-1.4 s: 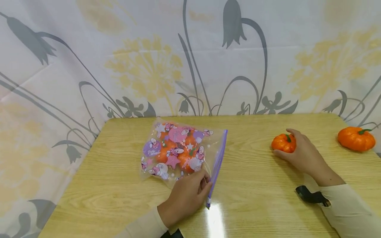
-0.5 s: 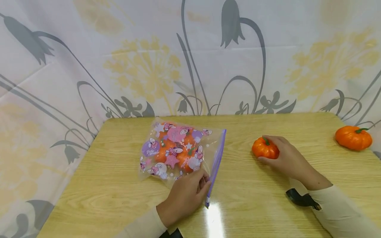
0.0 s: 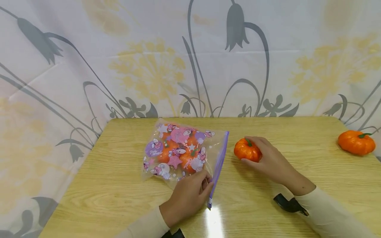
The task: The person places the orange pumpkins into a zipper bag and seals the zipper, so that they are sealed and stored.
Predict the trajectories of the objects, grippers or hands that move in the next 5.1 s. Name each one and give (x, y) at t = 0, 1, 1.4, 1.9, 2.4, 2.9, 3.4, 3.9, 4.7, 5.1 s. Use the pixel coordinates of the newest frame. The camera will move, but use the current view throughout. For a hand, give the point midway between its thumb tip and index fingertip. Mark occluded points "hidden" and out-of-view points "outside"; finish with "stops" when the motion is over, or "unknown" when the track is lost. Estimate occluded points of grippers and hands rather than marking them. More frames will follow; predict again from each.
small orange pumpkin: (248, 150) (228, 161) (223, 164) (221, 166) (220, 166) (217, 164) (216, 164) (213, 164) (208, 162) (205, 161)
right hand: (244, 148) (225, 159) (223, 163) (222, 167) (221, 165) (222, 163) (221, 163) (217, 162) (213, 162) (212, 162)

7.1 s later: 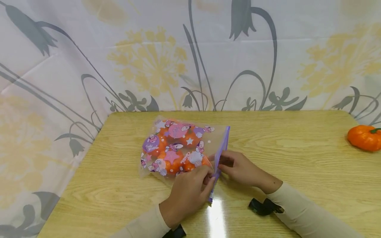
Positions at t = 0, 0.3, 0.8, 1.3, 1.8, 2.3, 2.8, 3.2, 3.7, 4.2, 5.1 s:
small orange pumpkin: (366, 138) (366, 138) (366, 138) (366, 138) (366, 138) (366, 138) (367, 137) (362, 136) (354, 137) (334, 134) (307, 137)
right hand: (214, 161) (215, 165) (216, 169) (250, 144) (305, 129) (335, 125) (355, 124) (352, 128) (344, 134) (330, 130) (301, 136)

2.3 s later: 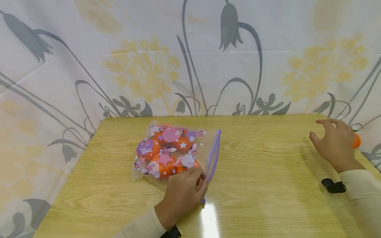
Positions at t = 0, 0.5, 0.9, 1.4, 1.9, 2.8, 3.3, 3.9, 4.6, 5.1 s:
small orange pumpkin: (349, 140) (341, 136) (337, 136) (330, 137) (313, 134) (290, 137) (274, 139) (244, 145) (223, 152) (215, 153)
right hand: (315, 127) (332, 126) (330, 129) (324, 135) (311, 131) (286, 137) (271, 139) (244, 146) (223, 153) (216, 154)

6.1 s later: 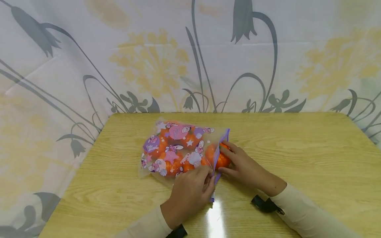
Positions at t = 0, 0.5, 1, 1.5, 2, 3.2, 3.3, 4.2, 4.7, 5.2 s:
small orange pumpkin: (217, 155) (216, 154) (209, 149) (208, 147) (207, 147) (203, 145) stops
left hand: (214, 178) (215, 178) (215, 178) (215, 178) (215, 178) (215, 178) (215, 178) (214, 182) (214, 196) (207, 191)
right hand: (219, 157) (215, 155) (214, 149) (216, 149) (217, 150) (216, 150) (216, 150) (224, 150) (224, 177) (218, 195)

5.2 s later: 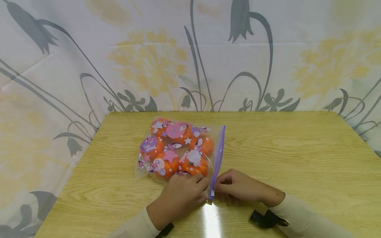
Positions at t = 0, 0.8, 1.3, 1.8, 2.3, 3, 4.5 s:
clear zipper bag with cartoon print and purple zipper: (180, 149) (180, 147) (179, 148) (180, 148) (179, 148) (180, 148) (193, 152)
left hand: (206, 188) (210, 185) (207, 184) (209, 183) (212, 181) (212, 185) (222, 195)
right hand: (217, 192) (215, 190) (215, 185) (216, 184) (215, 184) (214, 183) (232, 148)

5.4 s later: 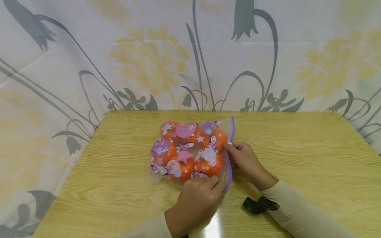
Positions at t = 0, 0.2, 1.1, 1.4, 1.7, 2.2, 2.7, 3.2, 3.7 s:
left hand: (225, 186) (224, 186) (222, 187) (223, 188) (222, 188) (219, 189) (218, 192) (218, 191) (223, 189)
right hand: (228, 149) (228, 148) (227, 136) (228, 132) (229, 130) (231, 128) (233, 122) (232, 119) (233, 128)

